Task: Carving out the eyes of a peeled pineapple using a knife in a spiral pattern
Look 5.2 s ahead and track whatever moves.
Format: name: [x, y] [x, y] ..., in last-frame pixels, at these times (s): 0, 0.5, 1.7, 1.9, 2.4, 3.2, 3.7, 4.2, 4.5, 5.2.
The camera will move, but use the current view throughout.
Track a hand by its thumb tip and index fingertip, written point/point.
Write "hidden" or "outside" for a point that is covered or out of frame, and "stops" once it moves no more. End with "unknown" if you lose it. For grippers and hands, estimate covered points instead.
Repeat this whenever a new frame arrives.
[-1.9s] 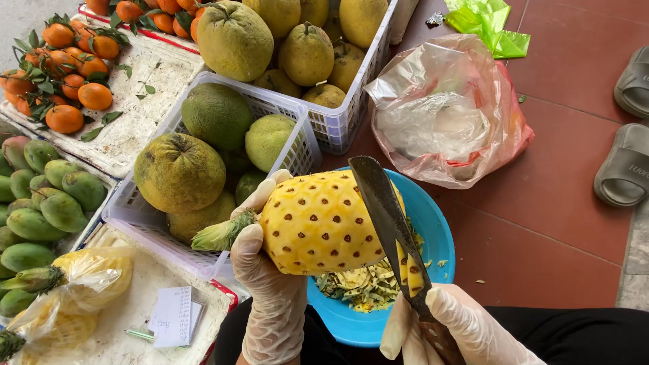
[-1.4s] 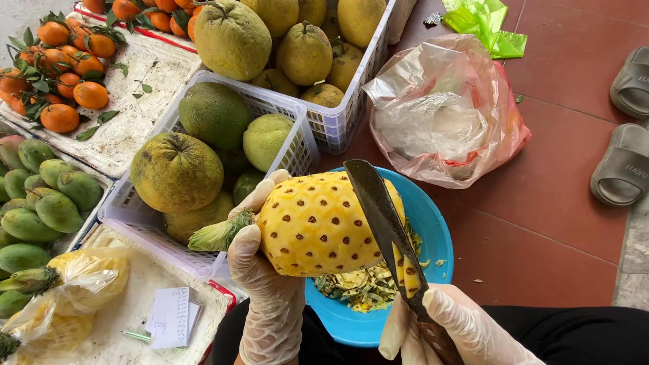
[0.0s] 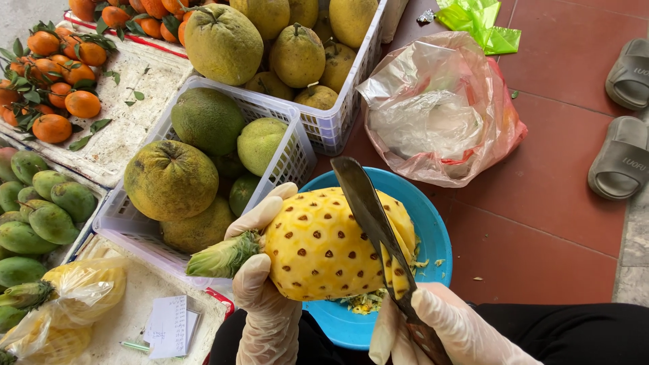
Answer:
peeled pineapple with green stem: [333, 243] [341, 244] [349, 241] [345, 239] [331, 232] [320, 220] [324, 220] [323, 219] [327, 221] [332, 227]
dark-bladed knife: [390, 253] [396, 249] [463, 239] [415, 272] [436, 269] [388, 281] [386, 274] [386, 283] [387, 285] [383, 276]
left hand: [264, 263]/[272, 209] [290, 261]/[295, 206] [311, 245]/[312, 198] [302, 238]/[303, 194] [275, 225]/[287, 194] [256, 212]/[260, 207] [259, 211]/[265, 207] [266, 206]/[273, 198] [277, 206]/[285, 195] [278, 210]/[275, 215]
right hand: [432, 283]/[382, 292] [424, 275]/[389, 329] [475, 261]/[422, 294] [431, 296]/[406, 326] [445, 291]/[418, 315] [395, 306]/[399, 305] [392, 300]/[399, 312] [398, 312]/[405, 321] [398, 312]/[408, 313] [388, 307]/[405, 321]

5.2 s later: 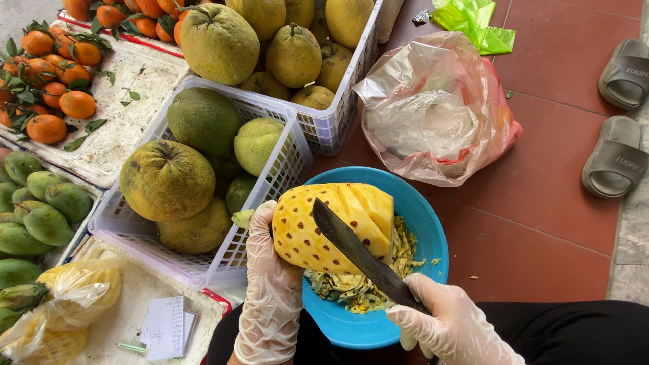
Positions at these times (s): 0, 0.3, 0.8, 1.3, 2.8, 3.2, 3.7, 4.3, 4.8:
peeled pineapple with green stem: [332, 227] [332, 226] [329, 220] [338, 225] [332, 223] [321, 215] [318, 211] [321, 212] [326, 212]
dark-bladed knife: [383, 276] [383, 268] [421, 269] [412, 269] [399, 253] [417, 253] [380, 273] [371, 266] [366, 253]
left hand: [278, 211]/[275, 215] [266, 210]/[278, 200] [276, 204]/[278, 196] [286, 201]/[288, 198] [267, 208]/[279, 191] [265, 208]/[268, 192] [250, 208]/[264, 189] [256, 212]/[268, 188] [265, 219]/[276, 185]
right hand: [389, 307]/[406, 320] [379, 296]/[386, 305] [450, 304]/[420, 352] [442, 297]/[421, 302] [424, 276]/[387, 335] [426, 274]/[409, 292] [378, 296]/[395, 313] [370, 293]/[381, 303] [357, 280]/[363, 287]

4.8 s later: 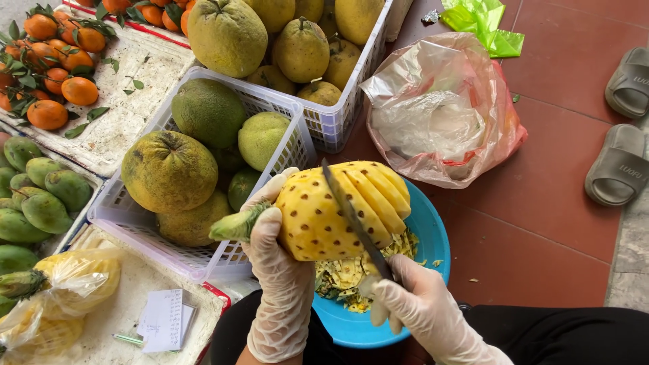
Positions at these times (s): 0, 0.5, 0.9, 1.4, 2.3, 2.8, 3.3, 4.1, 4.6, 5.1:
dark-bladed knife: [373, 253] [392, 255] [388, 253] [385, 249] [386, 231] [370, 278] [366, 270] [361, 250] [384, 238] [373, 246]
left hand: [276, 216]/[286, 181] [262, 205]/[274, 185] [268, 205]/[279, 187] [269, 211]/[284, 188] [290, 220]/[295, 184] [264, 205]/[268, 186] [260, 204]/[270, 187] [276, 202]/[280, 181] [266, 200]/[274, 183] [269, 203]/[275, 189]
right hand: [364, 280]/[368, 288] [414, 282]/[381, 321] [408, 279]/[372, 331] [407, 276]/[370, 324] [404, 255]/[370, 310] [373, 304]/[387, 318] [370, 297]/[376, 304] [359, 276]/[368, 293] [399, 262]/[367, 312] [389, 264]/[360, 317]

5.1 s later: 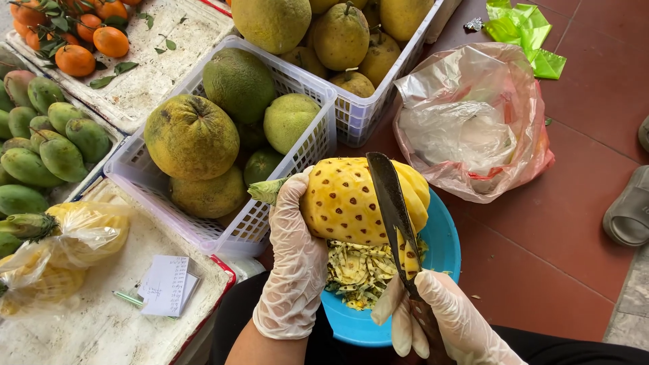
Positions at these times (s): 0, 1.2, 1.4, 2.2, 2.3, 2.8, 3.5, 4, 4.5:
peeled pineapple with green stem: [360, 201] [379, 206] [369, 200] [353, 190] [356, 191] [360, 192] [360, 191] [362, 197] [366, 200]
dark-bladed knife: [404, 246] [408, 222] [452, 235] [419, 275] [408, 274] [416, 260] [405, 246] [433, 258] [431, 253]
left hand: [300, 184]/[307, 172] [335, 191]/[328, 171] [319, 187]/[296, 176] [293, 175]/[293, 170] [297, 172]/[296, 170] [301, 172]/[300, 172] [301, 178]/[300, 177] [304, 178]/[301, 175] [308, 177]/[308, 175]
right hand: [420, 267]/[378, 315] [426, 244]/[376, 296] [466, 269]/[395, 292] [426, 301]/[413, 307] [413, 299]/[414, 298] [418, 284]/[426, 296] [405, 268]/[410, 279] [447, 283]/[416, 307] [449, 281]/[413, 317]

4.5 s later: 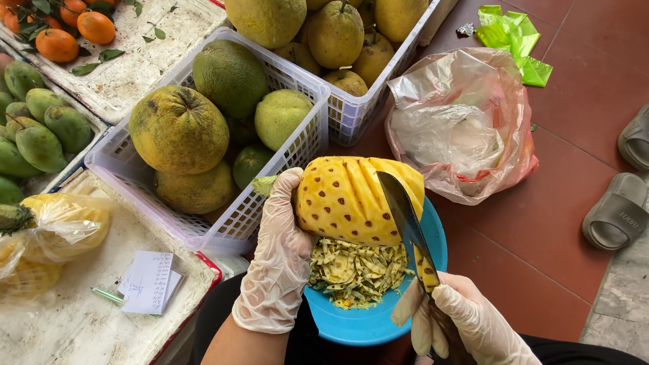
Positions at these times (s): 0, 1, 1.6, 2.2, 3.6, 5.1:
dark-bladed knife: [420, 253] [415, 270] [399, 264] [395, 261] [402, 244] [380, 259]
right hand: [437, 282]/[400, 318] [417, 298]/[407, 302] [395, 286]/[405, 296] [389, 281]/[403, 294] [413, 265]/[393, 285] [378, 282]/[389, 288]

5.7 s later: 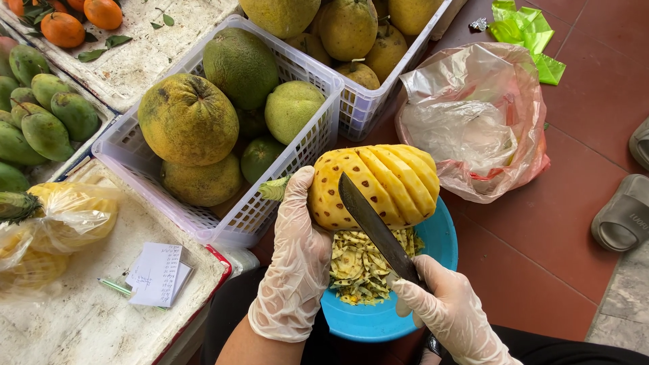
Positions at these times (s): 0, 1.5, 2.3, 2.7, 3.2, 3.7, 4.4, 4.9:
peeled pineapple with green stem: [370, 188] [368, 190] [375, 196] [379, 196] [371, 189] [380, 191] [403, 197] [379, 195]
dark-bladed knife: [394, 253] [408, 245] [403, 232] [400, 221] [387, 244] [384, 250] [384, 237] [406, 242]
left hand: [306, 171]/[308, 171] [311, 170]/[309, 169] [318, 174]/[309, 169] [321, 175]/[310, 174] [320, 178]/[308, 162] [324, 186]/[318, 165] [352, 209]/[342, 176] [323, 188]/[318, 166]
right hand: [393, 279]/[407, 293] [425, 272]/[385, 312] [415, 253]/[381, 299] [409, 243]/[376, 285] [391, 274]/[388, 284] [387, 278]/[394, 296] [394, 268]/[390, 289] [433, 273]/[381, 307]

